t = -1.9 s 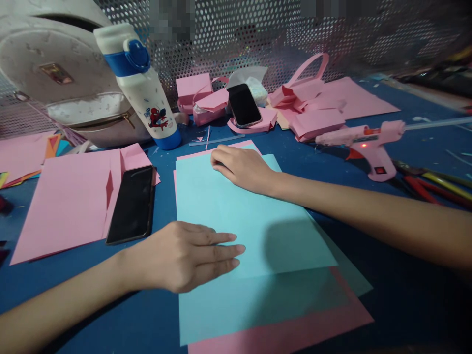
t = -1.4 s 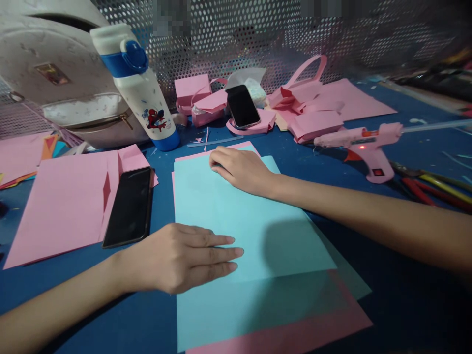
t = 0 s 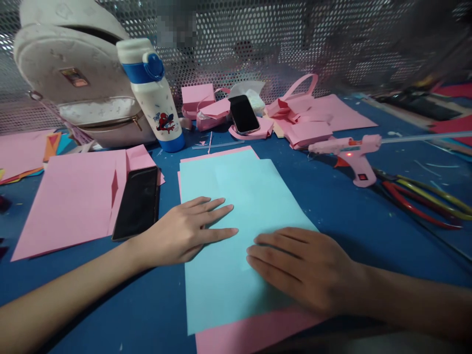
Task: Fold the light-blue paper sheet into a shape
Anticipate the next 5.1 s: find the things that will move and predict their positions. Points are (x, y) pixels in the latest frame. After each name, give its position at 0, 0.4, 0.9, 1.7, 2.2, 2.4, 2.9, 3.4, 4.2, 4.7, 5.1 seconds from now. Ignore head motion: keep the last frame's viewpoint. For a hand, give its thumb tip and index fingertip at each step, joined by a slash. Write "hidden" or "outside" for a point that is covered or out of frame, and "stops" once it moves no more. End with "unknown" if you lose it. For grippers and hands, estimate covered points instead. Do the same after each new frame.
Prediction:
left hand: (210, 234)/(237, 231) (211, 234)/(237, 231) (210, 233)/(236, 231) (207, 234)/(237, 231) (206, 233)/(236, 231) (206, 234)/(237, 230) (206, 232)/(238, 229) (205, 233)/(238, 229) (216, 191)/(213, 187) (218, 195)/(215, 189) (206, 200)/(210, 174)
right hand: (266, 265)/(252, 263) (269, 269)/(252, 266) (270, 270)/(251, 266) (246, 200)/(223, 195) (243, 180)/(222, 172) (230, 175)/(226, 170) (217, 164)/(222, 167) (216, 169)/(216, 167) (201, 185)/(201, 178) (200, 181)/(197, 181) (210, 173)/(208, 175)

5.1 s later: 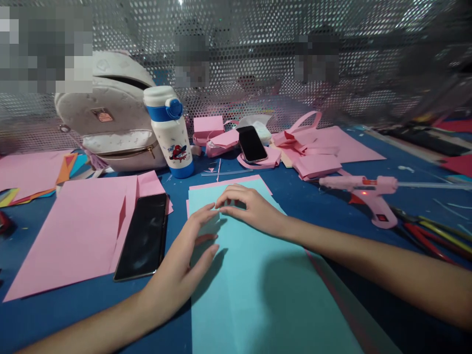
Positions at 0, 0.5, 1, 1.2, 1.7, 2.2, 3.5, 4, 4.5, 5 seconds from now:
light-blue paper sheet: (264, 275) (265, 258) (267, 260) (267, 261) (267, 260) (268, 260) (271, 257) (273, 257) (275, 255) (281, 256)
left hand: (216, 242)/(222, 212) (220, 266)/(245, 260) (224, 266)/(242, 246) (218, 266)/(240, 245) (212, 266)/(234, 239) stops
right hand: (219, 208)/(217, 210) (224, 198)/(227, 205) (227, 207)/(231, 208) (226, 208)/(231, 209) (227, 208)/(230, 210) (226, 207)/(227, 208) (227, 216)/(222, 214) (229, 217)/(224, 215) (231, 220)/(227, 216) (235, 226)/(231, 222)

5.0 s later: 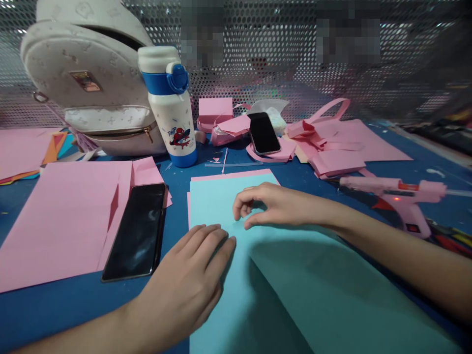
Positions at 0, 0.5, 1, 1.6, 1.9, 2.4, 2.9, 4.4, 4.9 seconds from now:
light-blue paper sheet: (299, 268) (304, 271) (306, 272) stops
left hand: (215, 270)/(238, 242) (213, 271)/(242, 247) (219, 271)/(246, 248) (217, 270)/(244, 249) (217, 271)/(244, 249) (216, 271)/(243, 249) (217, 269)/(244, 247) (217, 273)/(248, 249) (216, 272)/(249, 247)
right hand: (243, 227)/(238, 222) (237, 220)/(247, 227) (237, 233)/(250, 231) (235, 234)/(245, 232) (235, 235)/(243, 232) (236, 236)/(244, 233) (236, 237)/(244, 233) (236, 233)/(246, 231) (235, 233)/(243, 231)

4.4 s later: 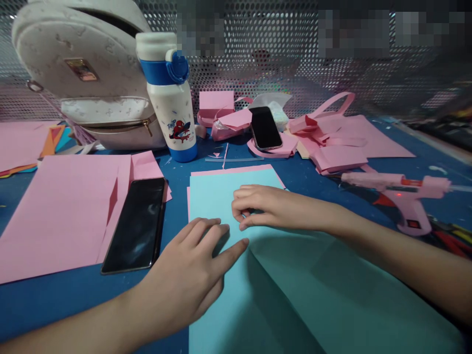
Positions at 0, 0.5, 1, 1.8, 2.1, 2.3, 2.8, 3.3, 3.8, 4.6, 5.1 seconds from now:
light-blue paper sheet: (307, 267) (307, 267) (310, 273) (317, 282) (314, 280) (313, 281) (317, 282) (319, 284) stops
left hand: (216, 266)/(248, 243) (216, 265)/(248, 241) (220, 268)/(251, 245) (218, 268)/(253, 249) (217, 270)/(253, 253) (217, 268)/(255, 256) (218, 268)/(256, 256) (217, 267)/(257, 257) (228, 288)/(275, 286) (225, 292)/(286, 301) (229, 288)/(289, 299)
right hand: (236, 228)/(246, 226) (235, 227)/(243, 225) (239, 227)/(242, 226) outside/(289, 305) outside/(328, 324) outside outside outside outside outside outside

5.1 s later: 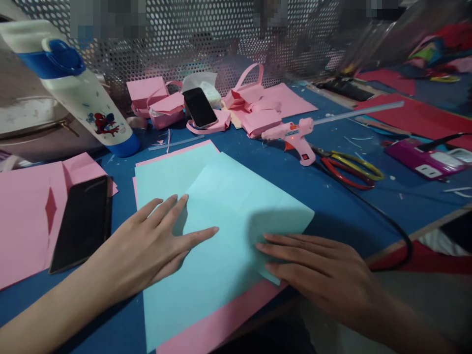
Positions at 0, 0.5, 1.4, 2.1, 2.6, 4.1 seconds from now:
right hand: (285, 268)/(268, 271) (290, 275)/(268, 271) (290, 278)/(270, 273) (289, 275)/(269, 269) (284, 279)/(274, 276) (286, 280)/(272, 277)

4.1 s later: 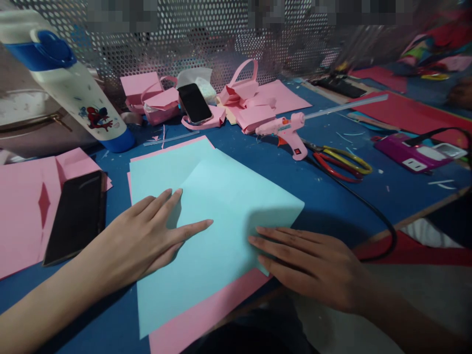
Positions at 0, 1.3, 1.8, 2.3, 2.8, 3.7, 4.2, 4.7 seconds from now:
left hand: (174, 233)/(214, 221) (185, 245)/(213, 222) (199, 262)/(225, 232) (209, 279)/(245, 250) (220, 296)/(246, 251) (217, 296)/(251, 249) stops
right hand: (276, 266)/(262, 264) (268, 279)/(261, 268) (267, 270)/(257, 266) (270, 274)/(257, 267) (260, 264)/(239, 240) (303, 234)/(293, 200) (278, 273)/(252, 232) (278, 221)/(260, 192)

